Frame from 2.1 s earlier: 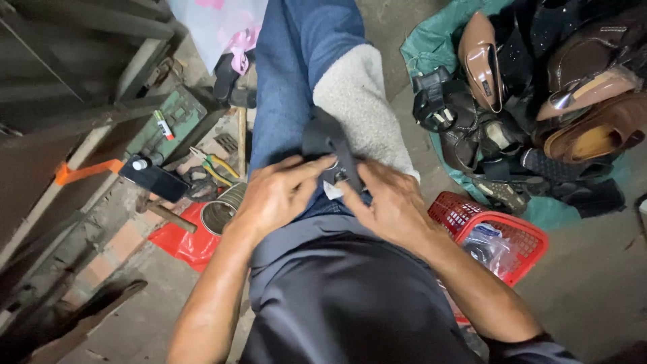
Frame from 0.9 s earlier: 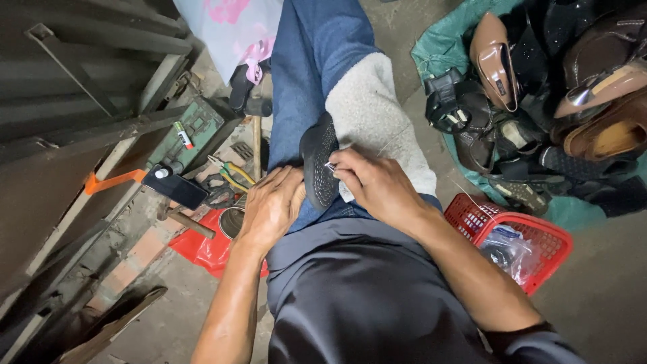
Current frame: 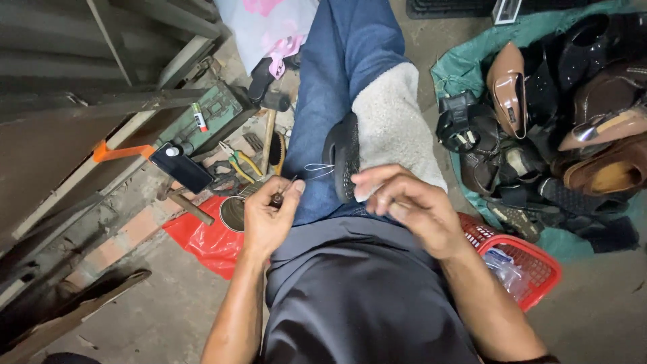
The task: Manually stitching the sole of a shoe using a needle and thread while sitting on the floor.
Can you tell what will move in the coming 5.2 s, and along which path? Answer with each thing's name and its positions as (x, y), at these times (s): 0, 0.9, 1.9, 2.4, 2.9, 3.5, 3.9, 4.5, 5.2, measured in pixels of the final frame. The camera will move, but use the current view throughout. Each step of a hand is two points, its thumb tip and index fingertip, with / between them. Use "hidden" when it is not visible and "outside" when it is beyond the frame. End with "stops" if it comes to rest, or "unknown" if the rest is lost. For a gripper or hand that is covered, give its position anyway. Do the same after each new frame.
black slide sandal: (343, 155) (363, 157) (362, 155) (361, 155) (360, 156) (359, 154) (361, 156) (371, 154) (363, 154)
stitching awl: (280, 196) (303, 180) (345, 199) (346, 198) (344, 195) (334, 191) (331, 195) (51, 257) hidden
white thread: (317, 169) (342, 168) (349, 169) (351, 170) (350, 172) (346, 172) (350, 171) (230, 210) (292, 194)
left hand: (300, 186)/(299, 198) (326, 169)/(325, 163) (347, 183)/(348, 181) (348, 184)/(348, 183) (351, 186)/(340, 198) (345, 179)/(342, 179) (342, 188)/(344, 188) (69, 251)/(80, 268) (348, 201)/(362, 187)
right hand: (383, 206)/(371, 208) (373, 182)/(373, 183) (369, 185)/(374, 184) (374, 186)/(375, 184) (368, 187)/(372, 185) (369, 188)/(366, 172) (372, 188)/(373, 181) (393, 194)/(400, 186) (386, 195)/(398, 184)

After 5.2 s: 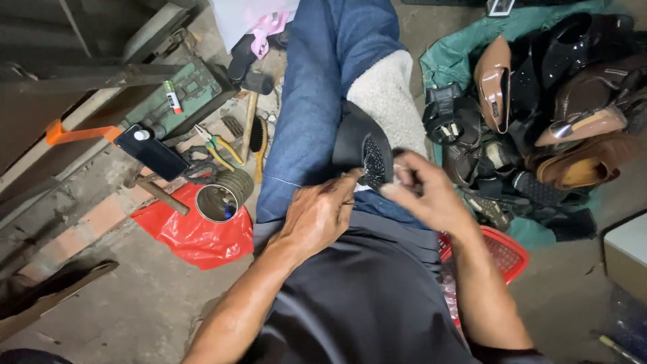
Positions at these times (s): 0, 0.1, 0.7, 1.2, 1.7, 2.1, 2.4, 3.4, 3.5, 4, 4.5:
black slide sandal: (363, 146) (360, 148) (361, 148) (383, 143) (391, 136) (391, 136) (392, 137) (387, 139) (378, 136) (368, 143) (365, 144)
stitching awl: hidden hidden hidden (361, 171) (376, 166) (368, 174) (369, 174) hidden hidden hidden hidden
white thread: (286, 182) (405, 152) (286, 184) (335, 150) (335, 150) (335, 150) (335, 150) (397, 156) (403, 157) (373, 153) (371, 160)
left hand: (345, 193)/(360, 179) (343, 192)/(360, 173) (350, 193)/(370, 171) (349, 190)/(360, 173) (363, 188)/(376, 170) (368, 190)/(379, 172) (367, 189)/(382, 165) (358, 165)/(378, 156) (350, 164)/(363, 158) (350, 163)/(338, 164) (353, 169)/(336, 165)
right hand: (383, 189)/(396, 179) (434, 151)/(440, 159) (374, 202)/(390, 153) (402, 177)/(413, 190) (414, 167)/(412, 180) (414, 164)/(411, 180) (414, 167)/(410, 182) (381, 179)/(402, 182) (408, 169)/(409, 164) (386, 180)/(380, 175) (382, 174)/(373, 146)

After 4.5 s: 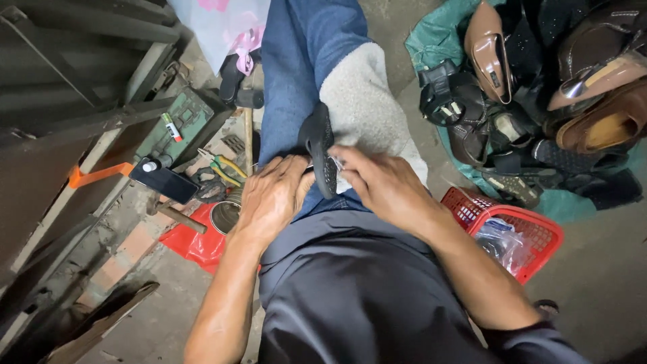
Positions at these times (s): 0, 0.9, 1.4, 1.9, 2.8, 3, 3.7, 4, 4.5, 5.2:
black slide sandal: (318, 150) (296, 156) (324, 150) (328, 149) (325, 148) (324, 152) (333, 147) (335, 145) (343, 155) (453, 153)
stitching awl: hidden (255, 205) (302, 190) (164, 237) (313, 195) hidden hidden hidden (229, 207) (225, 233)
white thread: (335, 162) (286, 174) (316, 169) (263, 210) (323, 177) (410, 137) (269, 181) (270, 181) (292, 194) (297, 186)
left hand: (320, 174)/(305, 173) (278, 189)/(276, 205) (314, 187)/(317, 181) (182, 263)/(176, 260) (313, 200)/(322, 191) (312, 205)/(327, 183) (320, 194)/(340, 171) (320, 191)/(341, 168) (230, 230)/(229, 208) (228, 246)/(226, 226)
right hand: (349, 173)/(333, 147) (358, 186)/(346, 190) (347, 186)/(353, 158) (355, 178)/(367, 177) (362, 182)/(366, 170) (442, 116)/(447, 133) (354, 192)/(368, 184) (362, 176)/(378, 187) (369, 172)/(383, 188) (550, 201)/(522, 207)

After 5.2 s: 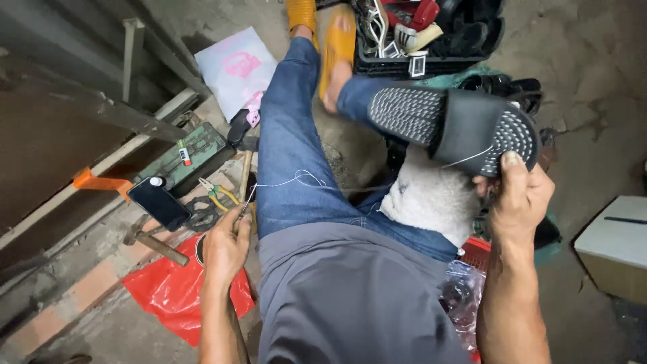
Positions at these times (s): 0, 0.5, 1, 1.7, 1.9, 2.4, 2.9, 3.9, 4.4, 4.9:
black slide sandal: (455, 126) (413, 145) (426, 140) (393, 128) (396, 129) (394, 130) (390, 130) (367, 133) stops
stitching awl: (243, 210) (176, 204) (83, 195) (379, 143) (386, 141) (383, 145) (379, 145) (351, 141) (351, 144) (345, 148)
white thread: (313, 182) (303, 179) (272, 210) (396, 153) (396, 153) (396, 153) (396, 153) (405, 140) (389, 128) (380, 136)
left hand: (244, 221)/(243, 206) (349, 197)/(348, 167) (109, 203)/(79, 200) (378, 160)/(399, 136) (383, 162)/(406, 130) (384, 158)/(400, 131) (382, 156)/(398, 129) (351, 144)/(350, 141) (363, 149)/(350, 148) (361, 156)/(340, 151)
right hand: (514, 158)/(497, 169) (466, 175)/(449, 187) (458, 163)/(453, 165) (421, 150)/(420, 152) (421, 152)/(421, 152) (419, 152)/(417, 151) (417, 153)/(414, 150) (448, 128)/(446, 137) (415, 153)/(406, 160) (393, 145)/(389, 117)

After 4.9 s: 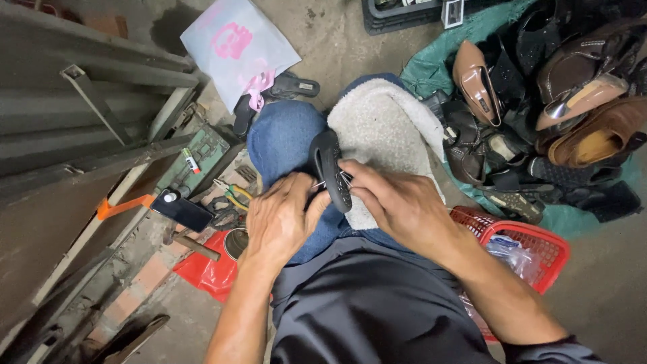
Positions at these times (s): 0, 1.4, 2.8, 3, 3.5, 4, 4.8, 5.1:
black slide sandal: (330, 170) (325, 170) (352, 155) (341, 160) (327, 168) (336, 162) (364, 154) (364, 153)
stitching awl: (315, 187) (314, 231) (101, 305) hidden hidden hidden (372, 180) (365, 184)
white thread: (346, 178) (323, 195) (257, 230) (291, 203) (278, 220) (258, 224) (283, 212) (283, 212)
left hand: (333, 195)/(312, 190) (320, 211)/(319, 237) (103, 295)/(95, 301) (245, 231)/(224, 213) (325, 225)/(336, 199) (341, 214)/(357, 183) (350, 213)/(371, 179) (343, 204)/(355, 178)
right hand: (363, 186)/(349, 158) (347, 206)/(354, 181) (388, 184)/(391, 169) (371, 194)/(379, 186) (442, 154)/(447, 148) (413, 171)/(418, 198) (411, 181)/(425, 188) (415, 170)/(426, 187)

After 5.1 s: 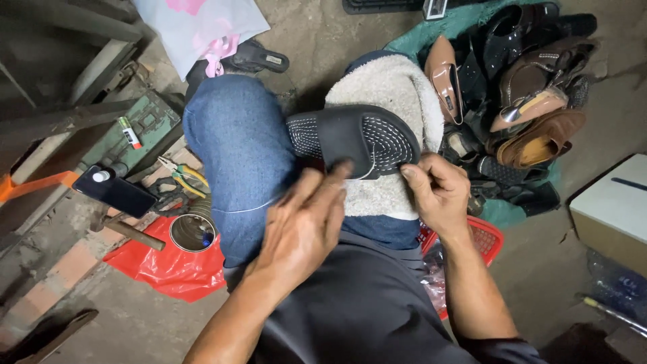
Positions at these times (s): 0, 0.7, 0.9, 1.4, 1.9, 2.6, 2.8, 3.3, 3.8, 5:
black slide sandal: (354, 141) (353, 141) (353, 142) (350, 145) (351, 145) (323, 148) (320, 148) (318, 152) (314, 153) (310, 150)
stitching awl: (358, 175) (340, 183) (342, 183) (332, 184) hidden hidden hidden (300, 168) (289, 173) (289, 194)
white thread: (248, 209) (248, 209) (248, 209) (248, 209) (285, 186) (333, 156) (334, 153) (334, 164) (328, 167) (297, 165)
left hand: (332, 195)/(348, 168) (336, 207)/(358, 163) (341, 202)/(357, 160) (335, 204)/(352, 159) (334, 185)/(358, 156) (300, 170)/(295, 165) (303, 172)/(296, 163) (317, 174)/(295, 172) (310, 180)/(279, 184) (287, 187)/(285, 177)
right hand: (406, 166)/(413, 185) (398, 173)/(402, 173) (398, 175)/(400, 173) (376, 179)/(380, 168) (370, 179)/(382, 175) (350, 168)/(358, 150) (368, 207)/(365, 199) (345, 173)/(341, 160) (346, 180)/(337, 164) (332, 181)/(345, 139)

